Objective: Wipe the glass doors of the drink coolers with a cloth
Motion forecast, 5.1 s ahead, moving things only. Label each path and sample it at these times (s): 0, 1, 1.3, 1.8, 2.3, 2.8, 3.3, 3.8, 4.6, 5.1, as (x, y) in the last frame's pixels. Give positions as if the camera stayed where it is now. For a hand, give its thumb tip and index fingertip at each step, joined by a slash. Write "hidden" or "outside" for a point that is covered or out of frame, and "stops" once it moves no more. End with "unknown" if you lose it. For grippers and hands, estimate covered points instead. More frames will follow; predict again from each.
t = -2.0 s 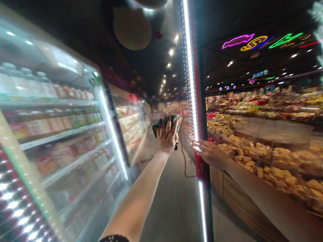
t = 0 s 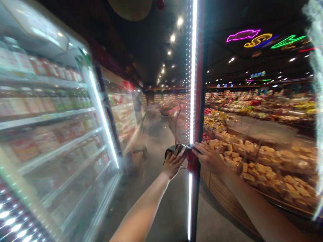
dark cleaning cloth with yellow underside: (175, 153) (139, 152) (149, 157) (127, 163) (100, 165) (78, 161) (78, 155) (88, 160) (21, 182) (9, 176)
left hand: (182, 159)/(189, 152) (147, 157)/(149, 146) (156, 163)/(161, 153) (134, 170)/(139, 159) (113, 168)/(110, 157) (92, 164)/(89, 152) (88, 161)/(92, 149) (93, 167)/(99, 158) (40, 184)/(34, 170) (26, 178)/(17, 165)
right hand: (199, 154)/(190, 151) (186, 156)/(178, 151) (175, 160)/(166, 155) (162, 162)/(154, 157) (152, 163)/(145, 158) (138, 166)/(130, 160) (128, 166)/(119, 161) (109, 171)/(99, 166) (87, 183)/(75, 179) (73, 185)/(60, 181)

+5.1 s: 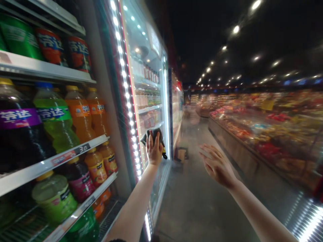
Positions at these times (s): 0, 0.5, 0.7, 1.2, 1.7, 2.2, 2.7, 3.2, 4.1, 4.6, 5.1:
dark cleaning cloth with yellow underside: (154, 140) (148, 138) (151, 153) (134, 139) (137, 167) (138, 165) (148, 158) (152, 158) (171, 173) (192, 177) (210, 169)
left hand: (159, 144)/(158, 133) (153, 142)/(154, 132) (154, 154)/(151, 145) (141, 142)/(142, 131) (142, 169)/(144, 160) (144, 167)/(144, 158) (151, 161)/(148, 152) (160, 159)/(152, 152) (175, 176)/(174, 166) (197, 182)/(201, 172) (216, 177)/(222, 168)
right hand: (205, 160)/(196, 154) (197, 157)/(189, 151) (193, 160)/(186, 155) (186, 160)/(178, 154) (192, 160)/(184, 155) (193, 160)/(183, 153) (193, 160)/(183, 154) (199, 167)/(191, 162) (232, 181)/(222, 174) (250, 194)/(238, 186) (269, 197)/(257, 188)

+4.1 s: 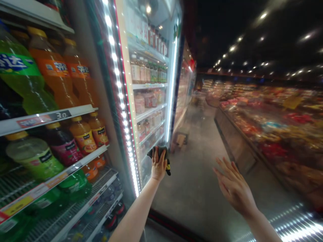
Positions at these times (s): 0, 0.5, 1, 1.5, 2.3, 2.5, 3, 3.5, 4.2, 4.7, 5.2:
dark cleaning cloth with yellow underside: (159, 157) (180, 164) (200, 160) (205, 153) (233, 160) (233, 178) (250, 164) (263, 168) (295, 173) (285, 188) (277, 192)
left hand: (163, 159)/(164, 150) (184, 169)/(191, 161) (205, 169)/(214, 161) (212, 159)/(216, 148) (241, 170)/(254, 159) (235, 185)/(253, 187) (257, 175)/(277, 168) (261, 176)/(279, 172) (294, 187)/outside (287, 204)/(310, 211) unknown
right hand: (221, 178)/(212, 169) (237, 194)/(227, 184) (258, 201)/(247, 190) (280, 206)/(268, 194) (293, 207)/(279, 193) (286, 209)/(272, 195) (312, 217)/(296, 201) outside/(306, 209) outside/(316, 228) outside/(306, 230) outside/(299, 222)

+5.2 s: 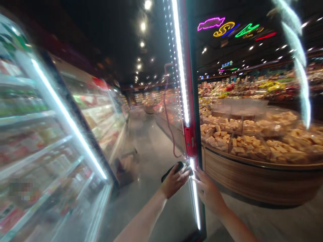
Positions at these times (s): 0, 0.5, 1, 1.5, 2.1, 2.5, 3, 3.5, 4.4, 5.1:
dark cleaning cloth with yellow underside: (174, 166) (174, 172) (171, 177) (173, 177) (158, 183) (152, 199) (143, 210) (128, 220) (79, 240) outside
right hand: (200, 187)/(188, 179) (194, 184)/(186, 176) (193, 177)/(187, 171) (191, 177)/(188, 171) (193, 180)/(188, 174) (189, 187)/(184, 180) (167, 201)/(159, 197) (160, 208)/(152, 204) (142, 217)/(129, 213) (121, 235)/(106, 234)

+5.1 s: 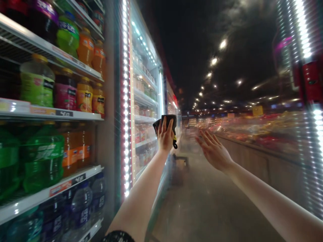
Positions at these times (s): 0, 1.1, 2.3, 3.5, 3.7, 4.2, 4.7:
dark cleaning cloth with yellow underside: (166, 126) (151, 133) (127, 130) (127, 165) (125, 130) (124, 114) (125, 137)
left hand: (171, 132)/(173, 120) (154, 139)/(159, 128) (132, 135)/(135, 125) (130, 168)/(135, 157) (129, 136)/(133, 125) (129, 119)/(132, 109) (130, 141)/(133, 131)
right hand: (206, 148)/(196, 137) (194, 153)/(184, 143) (190, 156)/(180, 148) (188, 159)/(179, 149) (188, 159)/(179, 149) (186, 161)/(177, 150) (183, 163)/(179, 149)

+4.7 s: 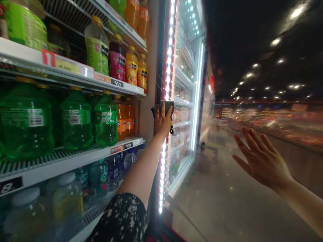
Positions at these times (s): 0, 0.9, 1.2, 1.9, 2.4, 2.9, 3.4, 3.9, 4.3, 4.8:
dark cleaning cloth with yellow underside: (163, 112) (177, 136) (176, 143) (198, 135) (199, 137) (207, 148) (229, 166) (256, 172) (261, 149) (270, 146)
left hand: (168, 117)/(172, 106) (178, 143)/(179, 132) (179, 146)/(177, 135) (205, 140)/(203, 128) (204, 143)/(204, 130) (214, 157)/(219, 143) (231, 175)/(247, 167) (256, 182)/(282, 176) (270, 160)/(276, 140) (282, 159)/(289, 142)
right hand: (235, 154)/(237, 135) (234, 153)/(238, 134) (236, 151)/(237, 133) (275, 168)/(258, 150) (307, 180)/(283, 160) outside/(300, 170) outside/(314, 176) outside outside outside

